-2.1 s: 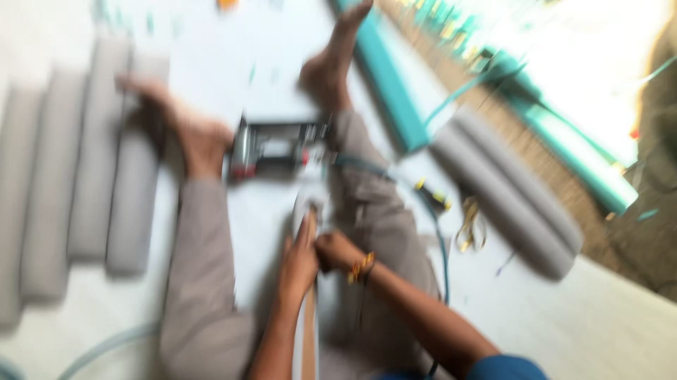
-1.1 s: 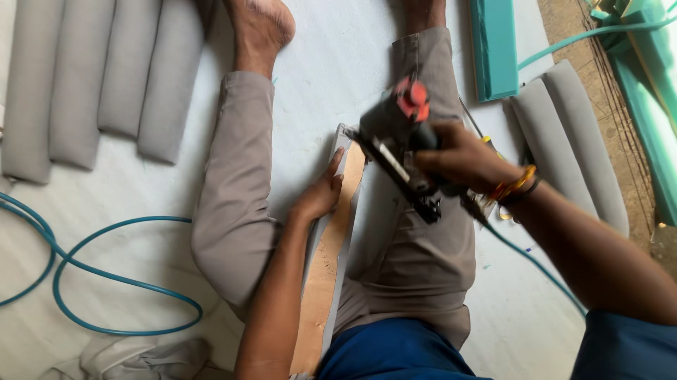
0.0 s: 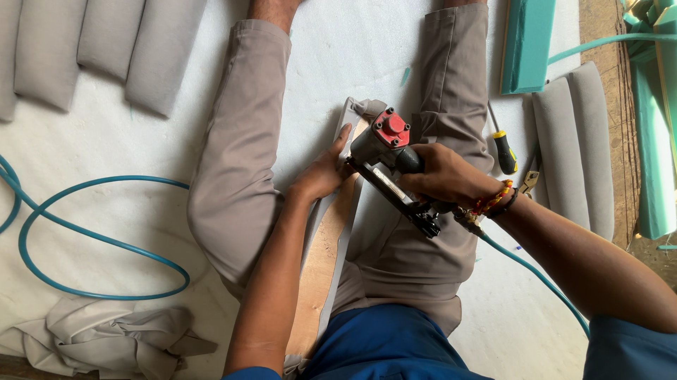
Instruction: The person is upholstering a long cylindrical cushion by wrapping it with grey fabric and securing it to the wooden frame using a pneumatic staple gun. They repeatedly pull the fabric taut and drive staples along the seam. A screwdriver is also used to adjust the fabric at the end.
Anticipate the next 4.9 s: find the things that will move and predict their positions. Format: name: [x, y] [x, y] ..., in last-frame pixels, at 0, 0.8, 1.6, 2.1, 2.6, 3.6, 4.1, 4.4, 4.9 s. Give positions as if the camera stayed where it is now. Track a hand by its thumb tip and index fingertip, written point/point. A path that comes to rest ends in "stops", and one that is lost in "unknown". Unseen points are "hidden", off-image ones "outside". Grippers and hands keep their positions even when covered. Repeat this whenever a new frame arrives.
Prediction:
long wooden slat cushion wrapped in grey fabric: [331, 224] [329, 215] [333, 213] [335, 205] [337, 200] [336, 201] [337, 211] [338, 218] [336, 211]
pneumatic staple gun with red cap: [391, 160] [392, 13] [389, 25] [389, 25] [389, 25] [389, 25] [374, 18] [377, 9] [433, 149]
left hand: [353, 166]/[345, 122] [353, 155]/[340, 105] [342, 209]/[318, 151] [345, 210]/[327, 148] [344, 210]/[353, 163] [336, 207]/[349, 167] [335, 207]/[346, 171] [337, 210]/[348, 169] [339, 202]/[351, 165]
right hand: [403, 183]/[405, 176] [388, 53]/[405, 13] [353, 162]/[350, 180] [356, 167]/[349, 182] [354, 168]/[348, 180] [353, 109]/[357, 86] [352, 30]/[361, 2] [359, 23]/outside [439, 174]/[440, 168]

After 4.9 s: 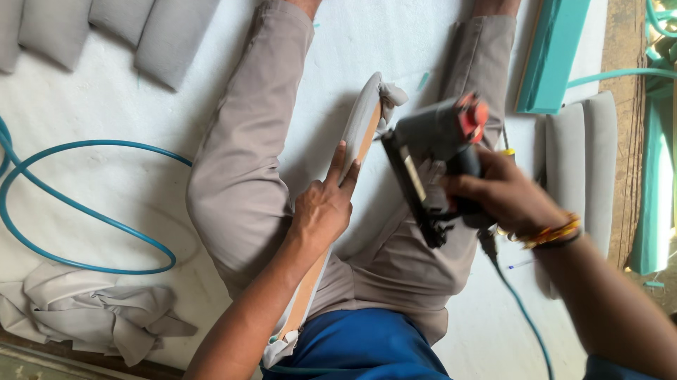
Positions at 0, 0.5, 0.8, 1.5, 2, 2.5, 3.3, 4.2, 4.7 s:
long wooden slat cushion wrapped in grey fabric: [334, 206] [336, 208] [334, 211] [329, 209] [329, 205] [341, 207] [350, 177] [351, 175] [349, 169]
pneumatic staple gun with red cap: [442, 158] [408, 184] [406, 183] outside outside stops
left hand: [339, 198]/[355, 162] [343, 202]/[357, 168] [345, 202]/[357, 168] [343, 235]/[320, 169] [345, 233]/[325, 169] [378, 183]/[375, 112] [352, 200]/[348, 159] [328, 168]/[341, 147] [333, 181]/[339, 152]
right hand: [445, 184]/[447, 178] [413, 206]/[413, 202] [412, 204]/[410, 196] [423, 6]/outside [420, 27]/[428, 11] [391, 141]/[377, 138] [378, 131]/[364, 137] [385, 128]/[395, 113] [378, 123]/[377, 109]

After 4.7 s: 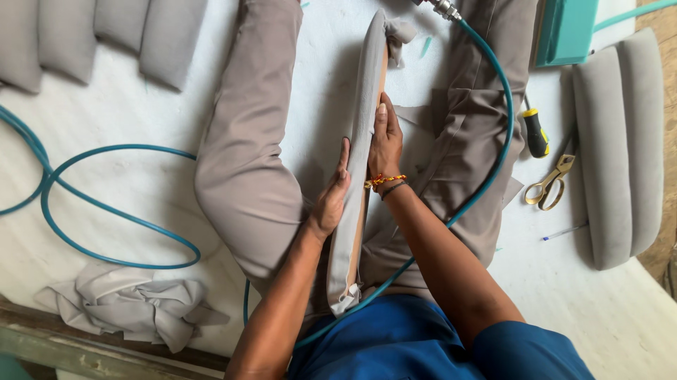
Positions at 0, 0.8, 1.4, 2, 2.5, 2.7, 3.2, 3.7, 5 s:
pneumatic staple gun with red cap: [425, 2] [425, 2] [425, 2] [425, 2] hidden hidden hidden hidden [474, 50]
left hand: [344, 168]/[347, 140] [365, 180]/[345, 139] [362, 182]/[342, 142] [361, 181]/[346, 143] [362, 183]/[349, 141] [363, 187]/[350, 138] [343, 154]/[345, 130] [363, 167]/[362, 134] [349, 177]/[351, 139]
right hand: [384, 105]/[384, 93] [379, 143]/[374, 149] [363, 150]/[368, 158] [370, 140]/[371, 154] [372, 141]/[375, 154] [369, 140]/[370, 154] [372, 141]/[372, 154] [371, 142]/[367, 153] [510, 48]/[505, 40]

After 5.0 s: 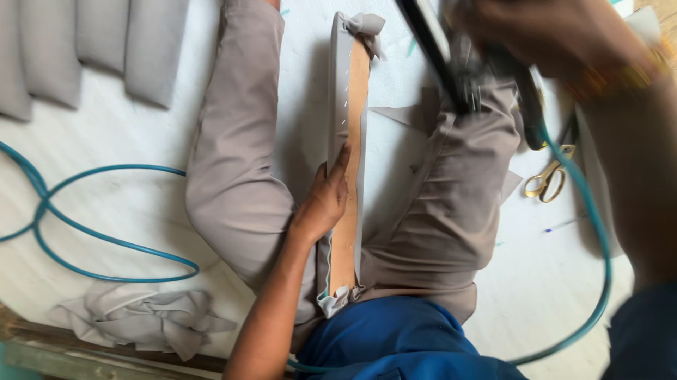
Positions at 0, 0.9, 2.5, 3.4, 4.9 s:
long wooden slat cushion wrapped in grey fabric: [346, 158] [347, 164] [349, 160] [346, 147] [349, 145]
pneumatic staple gun with red cap: [465, 47] [397, 171] hidden outside hidden
left hand: [346, 183]/[345, 145] [341, 179]/[338, 145] [364, 223]/[326, 166] [361, 192]/[326, 143] [348, 174]/[333, 126]
right hand: [505, 43]/[501, 33] [410, 196]/[407, 176] unknown

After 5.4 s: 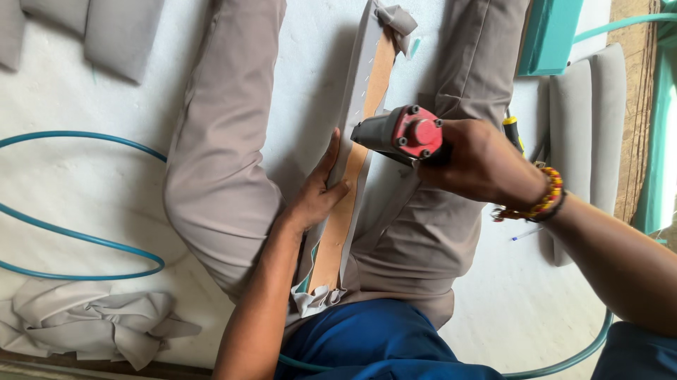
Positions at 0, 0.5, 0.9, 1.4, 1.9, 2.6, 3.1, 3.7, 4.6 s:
long wooden slat cushion wrapped in grey fabric: [348, 156] [350, 163] [351, 156] [355, 148] [338, 159] [326, 168] [272, 243] [456, 193] [389, 156]
pneumatic staple gun with red cap: [410, 139] [405, 140] [562, 187] [469, 231] [480, 249] stops
left hand: [346, 185]/[334, 132] [345, 187]/[336, 132] [361, 207]/[332, 136] [367, 208]/[337, 137] [350, 207]/[323, 143] [278, 320]/[353, 231] outside/[346, 264] [372, 327]/[370, 230] [324, 254]/[329, 234]
right hand: [423, 173]/[423, 151] [420, 168]/[427, 154] [539, 216]/[570, 203] [445, 234]/[458, 230] [379, 136]/[362, 94] outside outside [529, 139]/[488, 99] [456, 54]/[400, 56]

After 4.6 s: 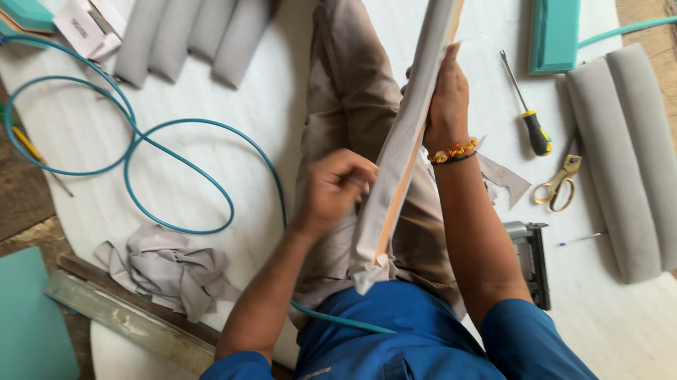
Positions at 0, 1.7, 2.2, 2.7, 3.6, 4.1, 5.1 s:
long wooden slat cushion wrapped in grey fabric: [415, 116] [372, 88] [361, 80] [358, 91] [347, 104] [345, 106] [352, 106]
left hand: [363, 172]/[368, 167] [350, 186]/[327, 159] [362, 186]/[325, 151] [363, 194]/[328, 156] [357, 201]/[322, 152] [359, 202]/[322, 153] [359, 196]/[333, 152]
right hand: [460, 49]/[425, 63] [424, 113]/[420, 104] [345, 194]/[356, 185] [346, 198]/[355, 189] [349, 197]/[350, 189] [348, 195]/[349, 189] [357, 190]/[356, 191]

